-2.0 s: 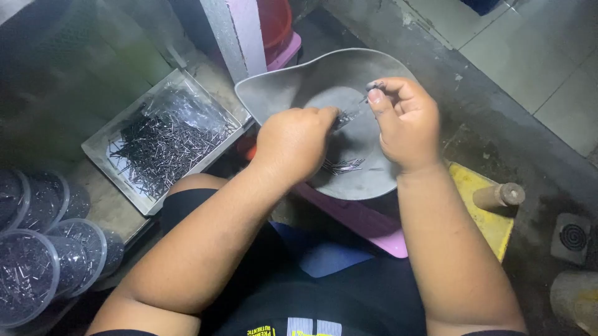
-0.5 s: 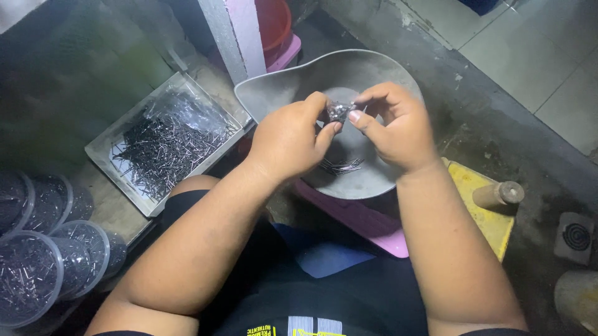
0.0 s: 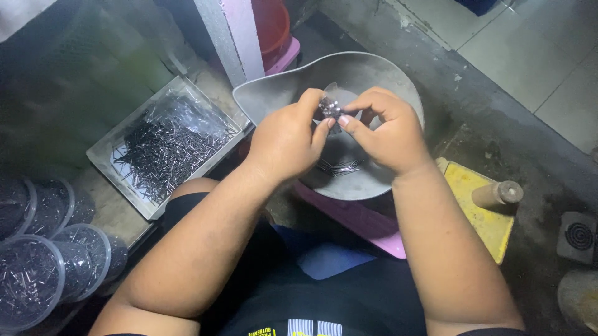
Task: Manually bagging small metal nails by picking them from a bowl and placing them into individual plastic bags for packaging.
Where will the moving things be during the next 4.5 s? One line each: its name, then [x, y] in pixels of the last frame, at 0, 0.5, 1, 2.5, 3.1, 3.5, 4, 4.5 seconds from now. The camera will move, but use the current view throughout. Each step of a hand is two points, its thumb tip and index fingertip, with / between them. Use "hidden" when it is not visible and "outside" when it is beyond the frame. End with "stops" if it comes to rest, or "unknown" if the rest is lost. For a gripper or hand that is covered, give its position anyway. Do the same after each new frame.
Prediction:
pinch of small metal nails: hidden hidden hidden hidden hidden hidden [363, 120] [350, 112]
left hand: [327, 124]/[322, 102] [325, 119]/[326, 103] [322, 106]/[319, 107] [311, 114]/[316, 101] [311, 120]/[306, 113] [312, 124]/[315, 101] [316, 128]/[318, 108] [319, 133]/[322, 109]
right hand: [343, 118]/[345, 109] [337, 126]/[348, 109] [339, 129]/[340, 111] [351, 169]/[349, 159] [350, 171]/[358, 171] [347, 155]/[353, 155] [372, 126]/[365, 118] [362, 116]/[356, 112]

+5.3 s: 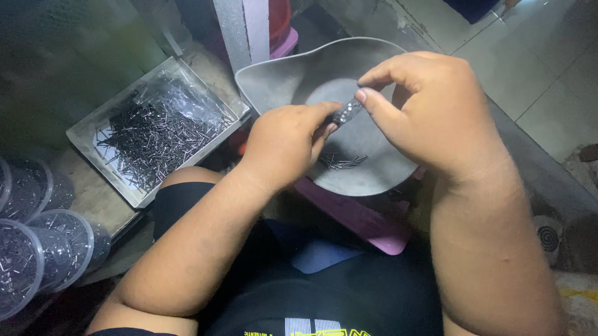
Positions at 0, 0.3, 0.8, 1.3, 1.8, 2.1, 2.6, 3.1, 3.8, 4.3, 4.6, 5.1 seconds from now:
small clear plastic bag of nails: [345, 113] [340, 108] [351, 103] [353, 111] [369, 113] [369, 109] [348, 103] [327, 89] [345, 103] [343, 107] [345, 106] [347, 111]
pinch of small metal nails: hidden hidden hidden hidden hidden hidden hidden hidden hidden [360, 140] [386, 108] [379, 100]
left hand: [333, 128]/[340, 110] [330, 123]/[340, 102] [335, 110]/[338, 99] [342, 104]/[345, 102] [361, 129]/[370, 97] [359, 127]/[375, 92] [337, 115]/[349, 99] [312, 104]/[323, 77] [338, 118]/[340, 102] [341, 123]/[348, 97] [336, 120]/[344, 95] [338, 126]/[346, 97]
right hand: [365, 93]/[361, 89] [381, 101]/[377, 72] [352, 115]/[358, 104] [340, 131]/[346, 115] [345, 127]/[371, 126] [348, 129]/[375, 106] [368, 133]/[361, 117] [355, 166]/[354, 168] [359, 166]/[355, 173] [367, 142]/[357, 144] [403, 108]/[396, 101] [402, 102]/[391, 95]

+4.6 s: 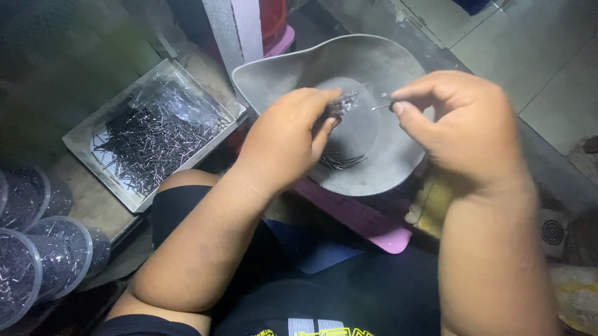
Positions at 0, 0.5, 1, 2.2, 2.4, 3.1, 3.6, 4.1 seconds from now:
small clear plastic bag of nails: [340, 105] [342, 111] [341, 113] [359, 116] [361, 115] [362, 117] [361, 125] [363, 115]
left hand: [332, 120]/[339, 94] [334, 126]/[342, 97] [339, 130]/[345, 95] [354, 132]/[361, 111] [351, 129]/[357, 112] [357, 138]/[355, 119] [356, 143]/[358, 125] [362, 147]/[361, 109]
right hand: [400, 106]/[392, 99] [398, 101]/[386, 94] [381, 80]/[376, 61] [375, 106]/[379, 103] [373, 121]/[385, 83] [371, 125]/[377, 100] [377, 121]/[370, 115] [365, 125]/[373, 98]

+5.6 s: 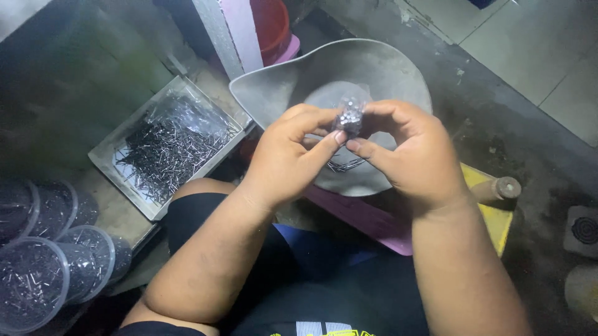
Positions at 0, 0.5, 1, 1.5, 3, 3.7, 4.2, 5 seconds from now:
small clear plastic bag of nails: [349, 118] [355, 121] [324, 112] [323, 114] [330, 119] [334, 123] [335, 119] [318, 114]
pinch of small metal nails: hidden hidden hidden hidden [363, 97] [347, 110] hidden hidden
left hand: [340, 137]/[346, 111] [345, 137]/[353, 118] [318, 124]/[325, 107] [316, 126]/[324, 105] [328, 132]/[327, 110] [335, 137]/[334, 114] [326, 133]/[333, 111] [315, 129]/[322, 108]
right hand: [347, 144]/[358, 113] [350, 139]/[359, 116] [358, 159]/[353, 151] [357, 162]/[358, 171] [388, 96]/[376, 90] [368, 103]/[343, 65] [362, 115]/[354, 79] [345, 159]/[343, 147]

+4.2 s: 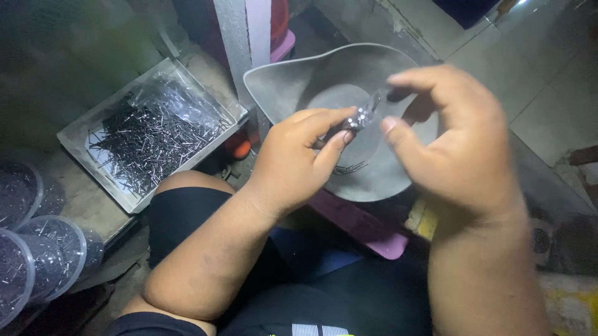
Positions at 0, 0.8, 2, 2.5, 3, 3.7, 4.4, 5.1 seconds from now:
small clear plastic bag of nails: [356, 120] [339, 114] [340, 120] [343, 123] [350, 127] [354, 134] [357, 130] [336, 116]
pinch of small metal nails: hidden hidden hidden [378, 123] [424, 81] [393, 93] hidden hidden
left hand: [346, 135]/[354, 113] [334, 129]/[344, 109] [334, 134]/[342, 112] [340, 136]/[344, 114] [344, 142]/[351, 119] [354, 147]/[358, 126] [357, 147]/[359, 123] [329, 131]/[339, 107]
right hand: [390, 120]/[388, 82] [352, 161]/[348, 149] [348, 177]/[354, 180] [387, 113]/[382, 112] [427, 82]/[422, 82] [400, 91]/[394, 90] [399, 104]/[393, 97] [374, 163]/[360, 165]

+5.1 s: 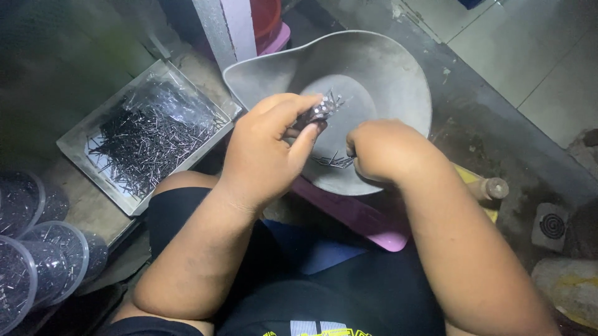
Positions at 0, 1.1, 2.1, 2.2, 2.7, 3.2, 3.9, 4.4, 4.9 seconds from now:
small clear plastic bag of nails: [320, 110] [330, 117] [325, 122] [325, 123] [335, 122] [339, 124] [332, 116] [341, 126] [348, 125]
pinch of small metal nails: hidden hidden [340, 138] [346, 132] [363, 105] hidden hidden hidden hidden
left hand: [314, 126]/[321, 101] [323, 134]/[330, 108] [322, 136]/[328, 112] [323, 136]/[328, 113] [328, 139]/[333, 113] [332, 143]/[337, 116] [328, 140]/[334, 101] [330, 123]/[332, 118] [338, 126]/[348, 108]
right hand: [367, 156]/[354, 159] [360, 164]/[367, 173] [350, 142]/[351, 144] [350, 136]/[346, 136] [387, 107]/[365, 103] [358, 105]/[355, 92] [335, 151]/[340, 120] [344, 141]/[348, 120] [353, 144]/[353, 118]

